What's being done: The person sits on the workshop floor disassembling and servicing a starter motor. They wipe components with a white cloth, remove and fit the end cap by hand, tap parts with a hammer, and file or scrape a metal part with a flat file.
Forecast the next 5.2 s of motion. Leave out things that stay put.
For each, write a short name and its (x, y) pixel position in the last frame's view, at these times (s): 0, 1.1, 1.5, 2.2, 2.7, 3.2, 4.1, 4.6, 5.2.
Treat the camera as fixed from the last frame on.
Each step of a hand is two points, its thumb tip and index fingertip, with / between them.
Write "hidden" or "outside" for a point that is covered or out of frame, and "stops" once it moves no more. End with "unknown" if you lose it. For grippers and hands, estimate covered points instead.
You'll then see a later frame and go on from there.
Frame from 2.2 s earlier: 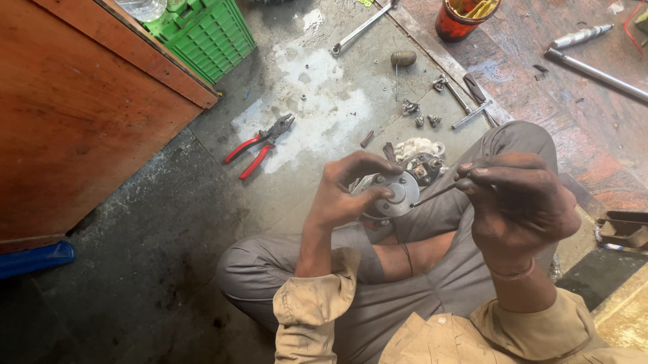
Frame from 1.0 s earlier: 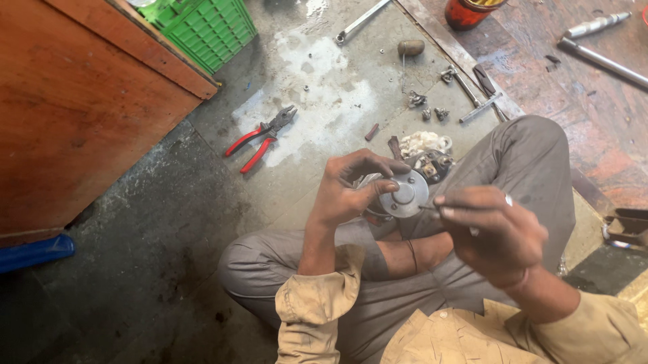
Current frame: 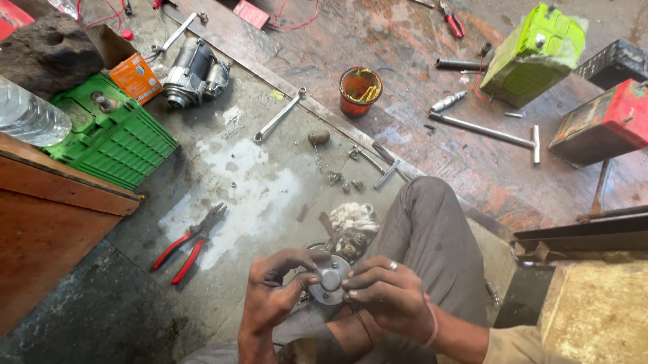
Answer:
steel T-handle socket wrench: (380, 168) (380, 168) (380, 168) (380, 168) (380, 168) (369, 160) (362, 146) (378, 245) (381, 250)
left hand: (315, 275)/(313, 266) (329, 276)/(324, 256) (324, 272)/(323, 262) (324, 272)/(321, 262) (322, 274)/(326, 255) (350, 314)/(341, 245) (347, 303)/(336, 239) (340, 316)/(306, 208) (327, 264)/(331, 249)
right hand: (348, 293)/(355, 290) (362, 302)/(361, 265) (365, 300)/(360, 267) (356, 306)/(351, 272) (379, 233)/(376, 209) (379, 178)/(368, 173) (364, 168)/(361, 158) (417, 273)/(410, 265) (413, 244)/(400, 225)

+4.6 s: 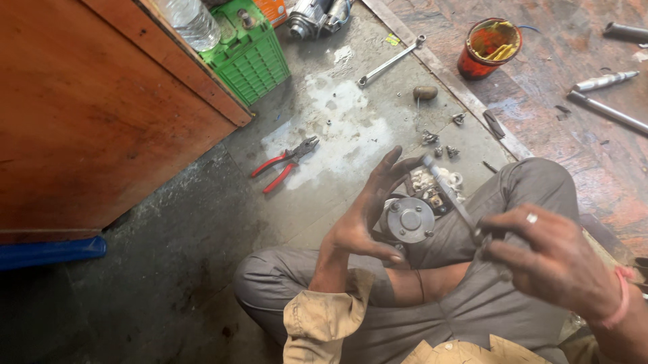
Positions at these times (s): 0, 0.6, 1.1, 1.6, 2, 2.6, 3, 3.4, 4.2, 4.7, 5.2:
starter motor with round silver end cap: (410, 218) (416, 219) (418, 218) (414, 219) (411, 224) (408, 216) (405, 216) (401, 217) (439, 214) stops
steel T-handle socket wrench: (461, 210) (465, 211) (422, 176) (421, 186) (410, 211) (421, 198) (411, 176) (415, 179) (409, 197) (413, 178) (411, 188)
left hand: (402, 260)/(398, 155) (402, 213)/(411, 200) (397, 211)/(406, 195) (397, 217)/(404, 193) (420, 242)/(410, 198) (411, 236)/(414, 193) (407, 236)/(404, 195) (412, 241)/(407, 190) (406, 193)/(403, 182) (399, 195)/(403, 171) (404, 194)/(413, 177)
right hand: (492, 252)/(490, 241) (504, 218)/(498, 193) (443, 179)/(416, 152) (452, 193)/(422, 172) (439, 208)/(405, 197) (439, 208)/(394, 195) (398, 189)/(408, 164) (402, 184)/(433, 171) (427, 204)/(415, 171) (428, 235)/(399, 208) (436, 165)/(426, 153)

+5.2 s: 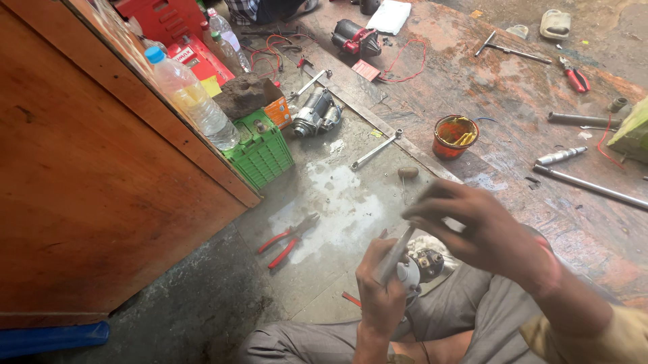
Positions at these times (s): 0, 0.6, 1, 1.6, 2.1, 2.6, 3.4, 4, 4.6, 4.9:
steel T-handle socket wrench: (397, 251) (402, 256) (406, 260) (405, 255) (405, 251) (399, 259) (391, 272) (412, 255) (391, 285) (387, 284)
left hand: (396, 260)/(402, 244) (394, 252)/(400, 237) (400, 255)/(405, 252) (406, 257)/(404, 243) (402, 257)/(405, 254) (392, 262)/(401, 259) (379, 261)/(392, 268) (420, 275)/(400, 265) (429, 278)/(395, 242) (423, 272)/(401, 247)
right hand: (417, 231)/(408, 221) (367, 248)/(357, 234) (418, 222)/(422, 218) (379, 271)/(375, 250) (447, 232)/(428, 218) (380, 269)/(375, 253) (435, 303)/(419, 280) (379, 228)/(381, 221) (423, 287)/(440, 280) (415, 308)/(433, 294)

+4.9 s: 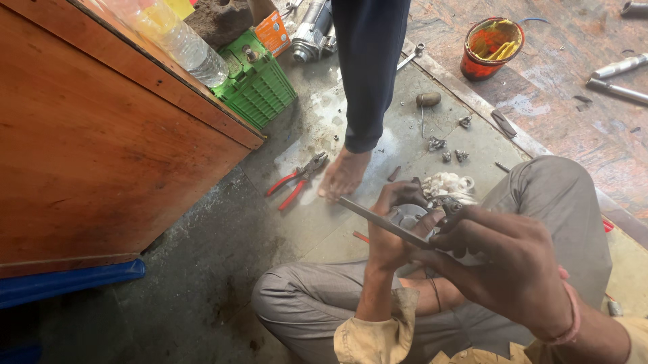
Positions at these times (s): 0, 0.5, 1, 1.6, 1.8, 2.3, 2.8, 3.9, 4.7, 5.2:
starter motor with round silver end cap: (410, 217) (410, 217) (416, 230) (419, 227) (418, 228) (422, 238) (413, 238) (396, 242) (392, 245) (397, 251)
steel T-handle socket wrench: (397, 230) (390, 191) (399, 194) (386, 212) (369, 210) (370, 226) (370, 212) (371, 221) (362, 218) (369, 220)
left hand: (438, 215)/(414, 188) (396, 206)/(403, 198) (384, 202)/(392, 190) (386, 219)/(362, 195) (375, 218)/(355, 182) (382, 220)/(345, 185) (386, 226)/(349, 186) (370, 223)/(357, 187) (372, 222)/(362, 193) (390, 241)/(384, 228)
right hand: (425, 256)/(446, 243) (427, 236)/(440, 230) (401, 212)/(388, 195) (387, 226)/(378, 206) (390, 224)/(370, 210) (381, 232)/(370, 215) (379, 229)/(379, 210) (380, 225)/(370, 208) (383, 225)/(367, 209) (398, 239)/(383, 230)

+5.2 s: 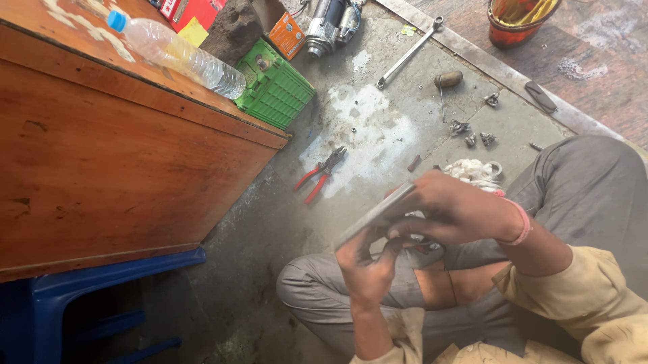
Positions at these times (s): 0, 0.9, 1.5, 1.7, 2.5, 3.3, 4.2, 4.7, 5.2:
starter motor with round silver end cap: (415, 243) (411, 210) stops
steel T-handle socket wrench: (375, 215) (314, 313) (324, 262) (327, 265) (373, 269) (405, 251) (434, 241) (429, 241) (435, 251)
left hand: (400, 235)/(394, 222) (352, 297)/(339, 290) (370, 266)/(349, 258) (374, 261)/(354, 254) (392, 260)/(359, 244) (419, 247)/(386, 218) (425, 243)/(390, 211) (440, 239)/(406, 224) (439, 239)/(385, 209)
right hand: (398, 235)/(383, 226) (365, 319)/(367, 301) (386, 260)/(359, 248) (388, 259)/(360, 252) (399, 273)/(385, 260) (421, 264)/(401, 246) (451, 244)/(415, 232) (444, 261)/(416, 243) (441, 258)/(420, 238)

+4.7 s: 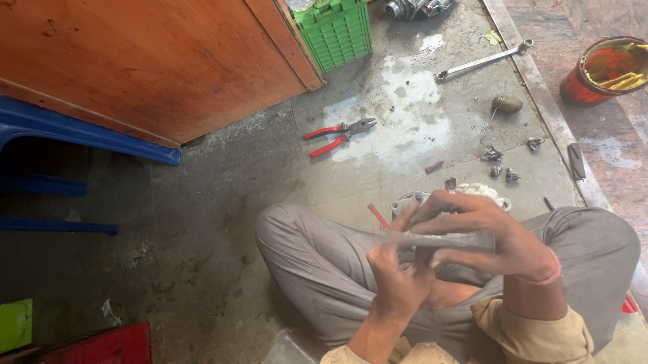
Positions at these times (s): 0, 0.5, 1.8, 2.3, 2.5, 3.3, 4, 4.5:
steel T-handle socket wrench: (430, 241) (431, 252) (423, 235) (425, 253) (420, 254) (426, 259) (421, 252) (419, 248)
left hand: (441, 243)/(416, 217) (436, 243)/(401, 194) (432, 241)/(387, 195) (432, 244)/(397, 196) (428, 245)/(404, 210) (432, 248)/(401, 198) (424, 239)/(389, 189) (427, 242)/(392, 195)
right hand: (434, 264)/(419, 237) (434, 260)/(427, 234) (431, 260)/(413, 234) (431, 258)/(422, 240) (430, 266)/(426, 244) (432, 265)/(427, 248) (429, 259)/(420, 241) (435, 252)/(409, 236)

